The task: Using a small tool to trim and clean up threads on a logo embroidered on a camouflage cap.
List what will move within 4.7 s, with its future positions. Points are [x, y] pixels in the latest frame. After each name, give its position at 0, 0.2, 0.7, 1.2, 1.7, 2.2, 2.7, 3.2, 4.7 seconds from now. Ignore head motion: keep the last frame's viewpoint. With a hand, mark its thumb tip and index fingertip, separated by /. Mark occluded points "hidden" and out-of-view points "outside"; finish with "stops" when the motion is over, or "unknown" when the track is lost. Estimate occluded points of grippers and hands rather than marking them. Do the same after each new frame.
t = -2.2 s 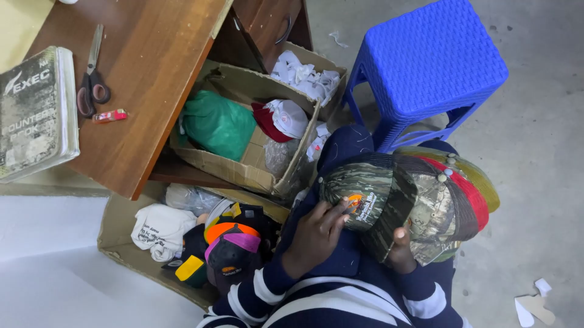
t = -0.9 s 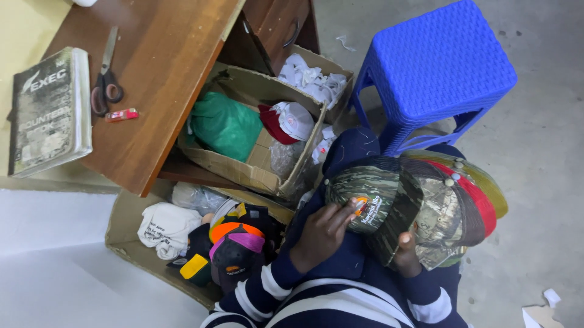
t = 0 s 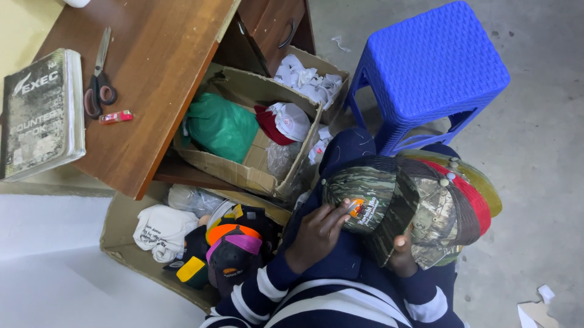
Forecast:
right hand: [402, 239]/[382, 196] [403, 241]/[381, 197] [400, 235]/[381, 193] [402, 238]/[381, 193] [400, 234]/[380, 194] [402, 237]/[381, 196] [400, 241]/[377, 197] [401, 240]/[376, 196] [413, 219]/[383, 197]

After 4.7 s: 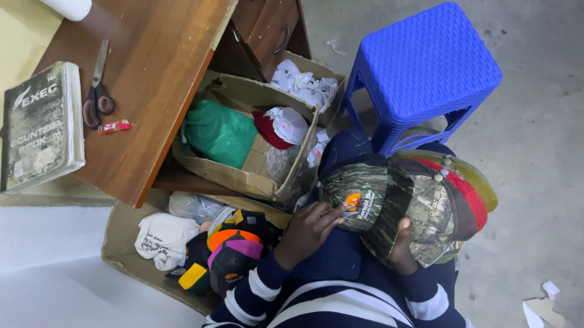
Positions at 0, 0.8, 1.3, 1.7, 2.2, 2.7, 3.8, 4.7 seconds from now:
right hand: [409, 218]/[380, 197] [406, 217]/[374, 196] [407, 219]/[376, 193] [405, 218]/[377, 195] [405, 218]/[373, 195] [403, 220]/[371, 196] [390, 227]/[378, 193] [389, 228]/[379, 192]

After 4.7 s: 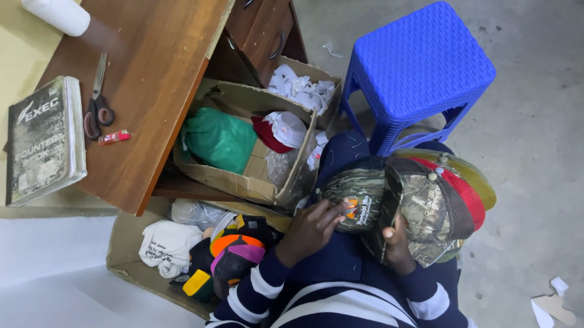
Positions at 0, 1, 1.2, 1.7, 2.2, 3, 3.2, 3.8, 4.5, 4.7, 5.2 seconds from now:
small thread snips: [347, 210] [348, 204] [334, 209] [341, 214] [342, 212] [342, 214] [339, 216] [346, 215] stops
right hand: [388, 229]/[377, 193] [392, 230]/[379, 194] [400, 223]/[374, 199] [407, 220]/[378, 199] [405, 220]/[374, 200] [387, 213]/[366, 200] stops

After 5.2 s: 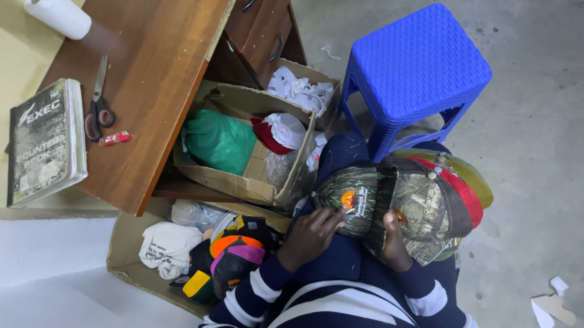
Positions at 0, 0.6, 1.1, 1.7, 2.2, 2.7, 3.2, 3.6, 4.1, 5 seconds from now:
left hand: [341, 227]/[344, 209] [340, 226]/[344, 207] [335, 224]/[350, 206] [332, 219]/[345, 204] [331, 219]/[344, 203] [343, 229]/[347, 208] [347, 228]/[351, 207] [340, 226]/[351, 207] [344, 225]/[347, 206] [345, 230]/[347, 208]
right hand: [389, 212]/[368, 199] [386, 215]/[368, 196] [387, 215]/[370, 195] [382, 224]/[370, 197] [387, 216]/[369, 196] [385, 213]/[363, 199] [387, 211]/[364, 196] [386, 210]/[363, 196] [386, 213]/[364, 196] [378, 217]/[366, 196]

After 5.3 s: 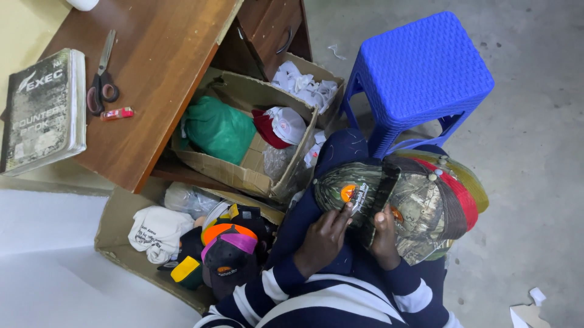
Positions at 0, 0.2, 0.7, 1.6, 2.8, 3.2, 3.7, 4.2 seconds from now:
small thread snips: [349, 209] [349, 208] [344, 211] [342, 211] hidden [330, 215] [345, 208] [348, 209]
left hand: [349, 224]/[351, 204] [348, 222]/[351, 202] [341, 224]/[343, 205] [344, 222]/[349, 205] [350, 234]/[367, 220] [339, 214]/[331, 186] [343, 217]/[345, 198] [344, 218]/[351, 201]
right hand: [381, 214]/[367, 193] [382, 212]/[367, 191] [388, 210]/[364, 197] [393, 208]/[366, 196] [394, 207]/[368, 196] [392, 219]/[366, 193] [396, 206]/[369, 192] [400, 205]/[369, 191]

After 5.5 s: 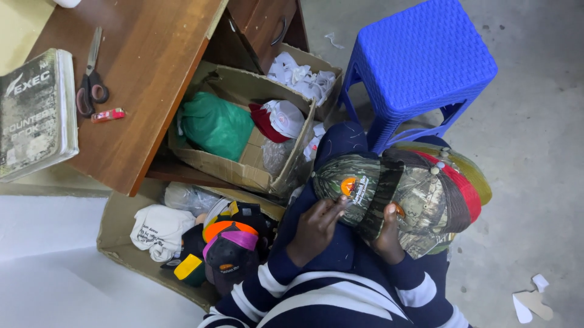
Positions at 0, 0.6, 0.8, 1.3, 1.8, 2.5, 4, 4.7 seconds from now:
right hand: [395, 204]/[367, 189] [394, 203]/[366, 190] [394, 206]/[367, 191] [395, 205]/[368, 189] [391, 207]/[366, 191] [390, 221]/[368, 195] [383, 228]/[371, 194] [385, 227]/[374, 192]

